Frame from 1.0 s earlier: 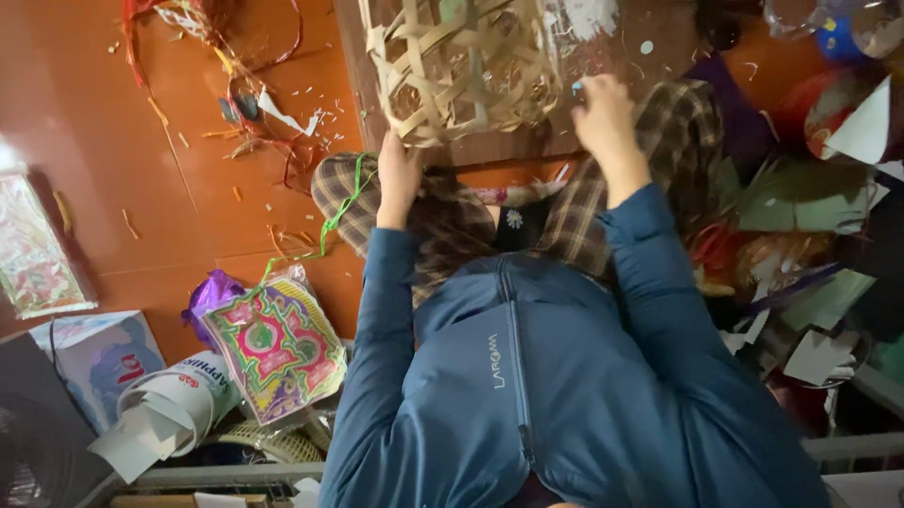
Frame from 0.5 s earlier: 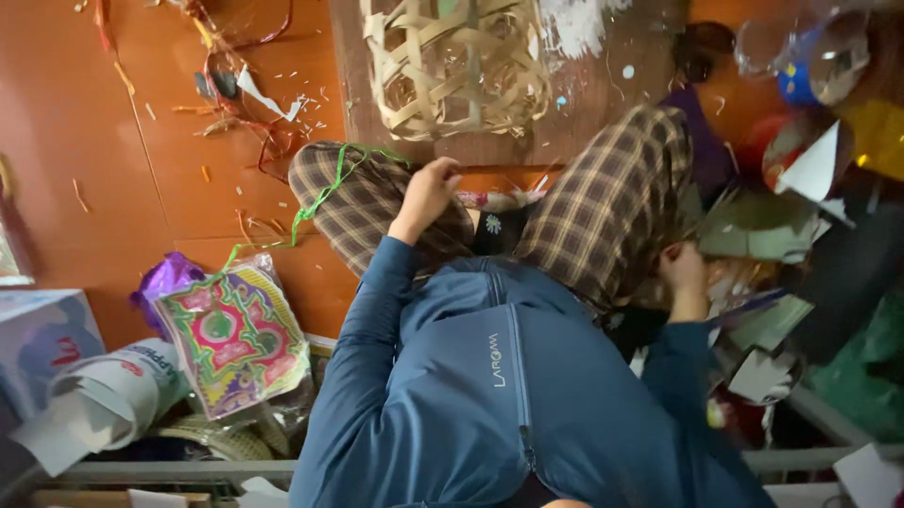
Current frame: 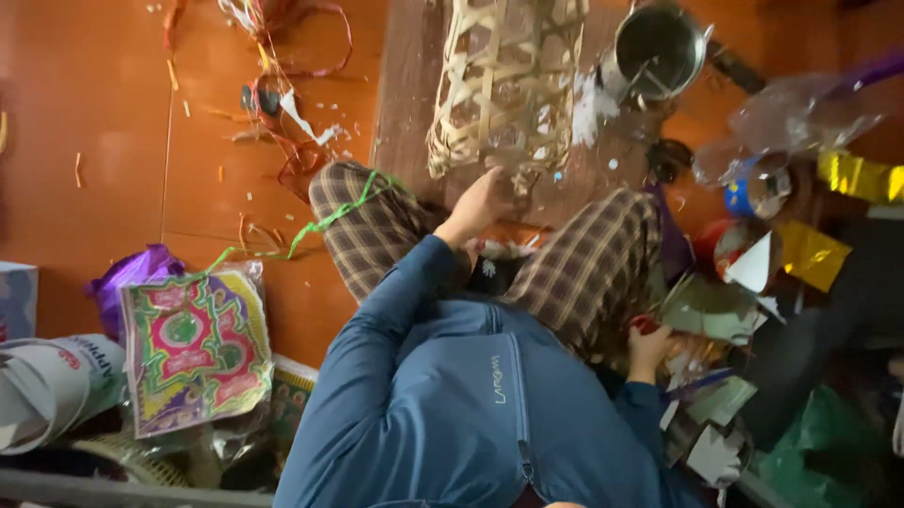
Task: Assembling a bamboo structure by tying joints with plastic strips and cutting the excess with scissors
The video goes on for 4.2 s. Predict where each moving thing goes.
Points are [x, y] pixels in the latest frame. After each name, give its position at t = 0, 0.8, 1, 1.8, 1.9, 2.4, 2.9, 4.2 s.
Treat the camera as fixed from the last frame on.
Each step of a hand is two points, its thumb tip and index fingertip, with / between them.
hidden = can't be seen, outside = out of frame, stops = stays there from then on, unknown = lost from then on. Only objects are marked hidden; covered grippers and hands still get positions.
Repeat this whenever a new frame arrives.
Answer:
woven bamboo animal frame: [506, 78] [326, 80] [311, 81] [229, 55] [225, 56] [241, 58] [248, 55] [320, 70]
red-handled scissors: [648, 323] [640, 241] [585, 226] [535, 214] [554, 213] [507, 163] [534, 206] [498, 230]
left hand: [515, 212]/[507, 177] [416, 116]/[429, 117] [380, 130]/[389, 114] [347, 40]/[353, 56] [340, 35]/[351, 51] [374, 45]/[381, 60] [340, 55]/[342, 48] [421, 177]/[410, 147]
right hand: [636, 324]/[663, 324] [618, 248]/[624, 242] [561, 255]/[564, 225] [528, 232]/[532, 198] [547, 233]/[549, 189] [505, 176]/[542, 154] [522, 220]/[516, 183] [497, 255]/[466, 231]

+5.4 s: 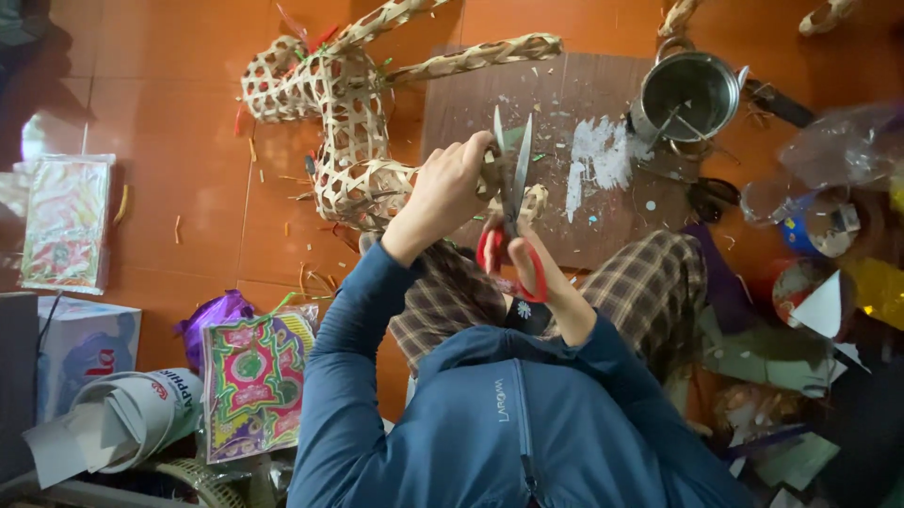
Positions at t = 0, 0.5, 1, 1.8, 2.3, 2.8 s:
woven bamboo animal frame: [356, 130] [385, 140] [390, 131] [421, 215] [430, 213] [434, 215]
red-handled scissors: [511, 219] [593, 257] [710, 360] hidden hidden hidden
left hand: [482, 195]/[489, 139] [487, 210]/[506, 130] [445, 162]/[447, 154] [472, 277]/[478, 265] [483, 292]/[481, 269] [480, 303]/[482, 273]
right hand: [507, 237]/[488, 246] [585, 221]/[588, 224] [721, 335]/[730, 334] [600, 334]/[579, 259] [597, 337]/[599, 271] [610, 344]/[610, 289]

